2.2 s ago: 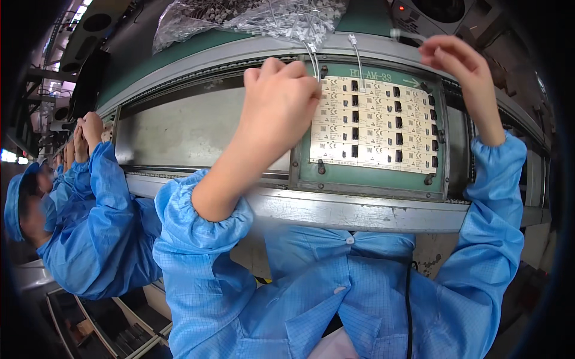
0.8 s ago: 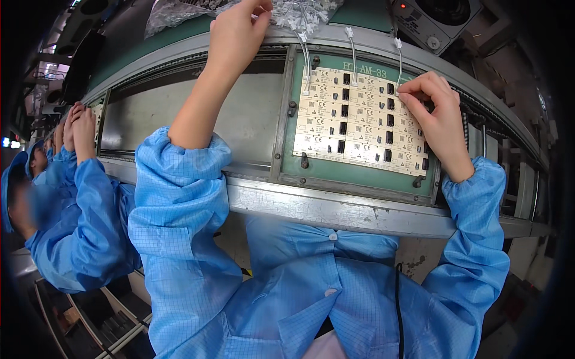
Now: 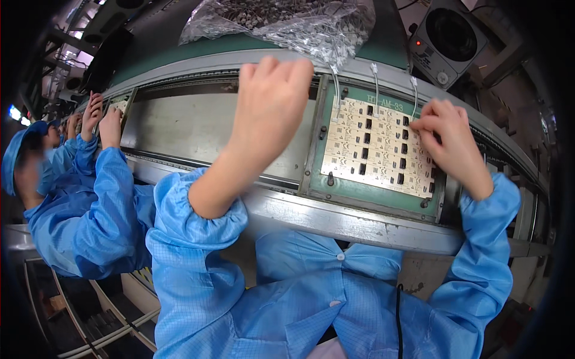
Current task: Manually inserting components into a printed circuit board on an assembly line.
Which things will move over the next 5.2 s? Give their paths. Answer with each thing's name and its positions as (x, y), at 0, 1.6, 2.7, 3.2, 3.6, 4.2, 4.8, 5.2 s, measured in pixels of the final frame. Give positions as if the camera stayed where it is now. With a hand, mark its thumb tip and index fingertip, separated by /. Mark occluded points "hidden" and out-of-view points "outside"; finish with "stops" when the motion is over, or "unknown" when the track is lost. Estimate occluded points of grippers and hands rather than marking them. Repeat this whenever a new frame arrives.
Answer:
left hand: (299, 83)/(304, 76) (314, 136)/(318, 134) (291, 4)/(293, 2) outside outside (279, 1)/outside (339, 147)/(335, 144) (333, 159)/(333, 153)
right hand: (425, 122)/(420, 119) (439, 7)/(432, 13) (390, 129)/(392, 126) (388, 129)/(387, 127) (387, 132)/(387, 129) (391, 120)/(384, 116) (300, 16)/(294, 12) (292, 12)/(292, 5)

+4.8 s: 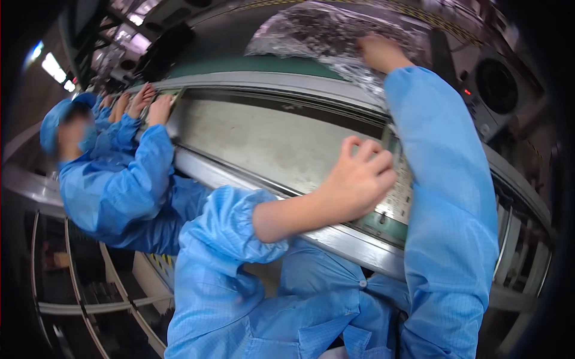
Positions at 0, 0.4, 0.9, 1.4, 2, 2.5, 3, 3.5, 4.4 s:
white wire with connectors: hidden hidden hidden hidden (491, 166) (485, 169) (492, 165) (498, 160) (475, 165)
left hand: (386, 185)/(384, 182) (379, 195)/(380, 189) (386, 192)/(383, 188) (383, 190)/(385, 187) (379, 192)/(383, 191) (382, 190)/(388, 188) (390, 208)/(391, 199) (327, 53)/(329, 44) (326, 5)/(324, 5)
right hand: (365, 51)/(360, 45) (359, 45)/(359, 38) (372, 2)/outside unknown

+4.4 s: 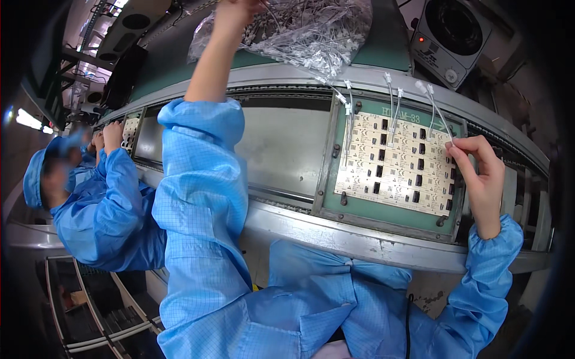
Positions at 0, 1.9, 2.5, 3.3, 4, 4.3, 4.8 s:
white wire with connectors: (440, 114) (437, 123) stops
white wire with connectors: (272, 15) (348, 159) (358, 163) (350, 153) (355, 155) stops
white wire with connectors: hidden hidden hidden (452, 66) (437, 136) (439, 140) (451, 137)
left hand: outside (337, 186)/(339, 184) (340, 184)/(340, 184) (329, 182)/(338, 178) (290, 6)/(297, 7) outside/(301, 1) outside
right hand: (454, 150)/(453, 144) (440, 162)/(437, 156) outside (481, 86)/(467, 73) (439, 165)/(443, 164) (441, 173)/(445, 170) (450, 168)/(453, 166)

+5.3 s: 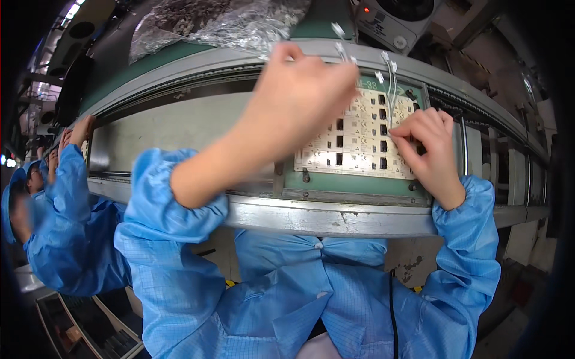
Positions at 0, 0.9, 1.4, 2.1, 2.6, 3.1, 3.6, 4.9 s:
white wire with connectors: (346, 48) hidden hidden (358, 96) (366, 97) (375, 101) (362, 97) (362, 97)
white wire with connectors: hidden hidden hidden (426, 37) (426, 89) (426, 78) (425, 81) (399, 121)
left hand: (349, 93)/(343, 87) (354, 142)/(353, 136) (360, 146)/(358, 135) (343, 121)/(344, 120) (339, 121)/(338, 117) (337, 131)/(339, 126) (315, 73)/(314, 67) outside
right hand: (400, 139)/(402, 137) outside outside (425, 43)/(411, 28) (427, 99)/(412, 84) (422, 104)/(408, 88) (424, 118)/(421, 105) (404, 156)/(407, 153)

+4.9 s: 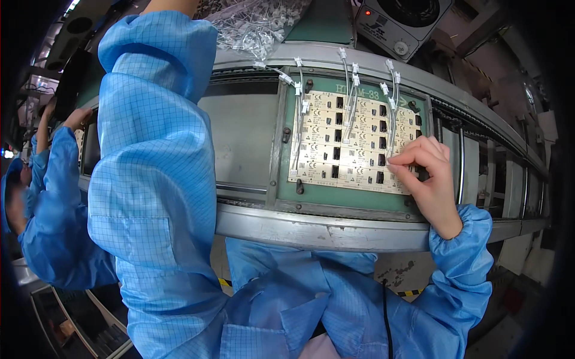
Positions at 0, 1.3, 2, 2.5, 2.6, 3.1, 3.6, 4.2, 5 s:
white wire with connectors: hidden (352, 112) (352, 117) (351, 119) (350, 121) (353, 124) (353, 124) (353, 124) hidden
white wire with connectors: hidden hidden hidden (427, 115) (425, 126) (406, 144) (400, 145) stops
left hand: outside (343, 174)/(345, 165) (339, 149)/(339, 149) (332, 158)/(335, 153) (333, 161)/(337, 155) (226, 6)/outside outside outside (346, 172)/(347, 168)
right hand: (396, 168)/(399, 165) (280, 7)/outside outside (466, 128)/(447, 120) (460, 143)/(446, 136) (412, 176)/(416, 176) (405, 181)/(408, 178) (399, 183)/(399, 180) (404, 188)/(398, 180)

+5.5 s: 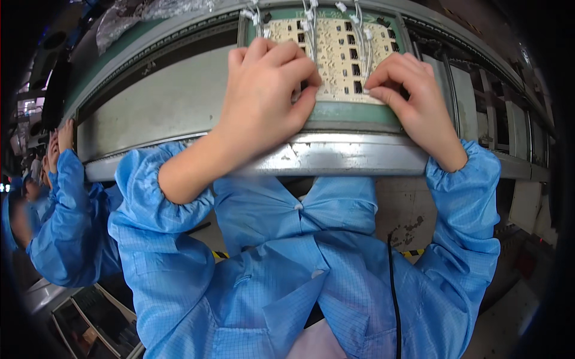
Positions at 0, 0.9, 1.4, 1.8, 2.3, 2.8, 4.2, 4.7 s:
white wire with connectors: (370, 61) (371, 62) (373, 60) (372, 61) (374, 63) (385, 73) stops
white wire with connectors: (314, 50) (318, 43) (322, 43) (323, 43) (328, 45) (333, 47) (328, 81) hidden
left hand: (308, 88)/(311, 83) (314, 87)/(314, 84) (315, 85)/(317, 84) (318, 87)/(318, 85) (321, 83)/(321, 83) (323, 89)/(323, 88) (368, 31)/(350, 11) (384, 38)/(377, 17)
right hand: (377, 91)/(377, 87) (383, 91)/(383, 87) (384, 90)/(384, 84) (396, 99)/(387, 89) (398, 101)/(388, 88) (403, 72)/(394, 67) (384, 8)/outside (401, 22)/(397, 14)

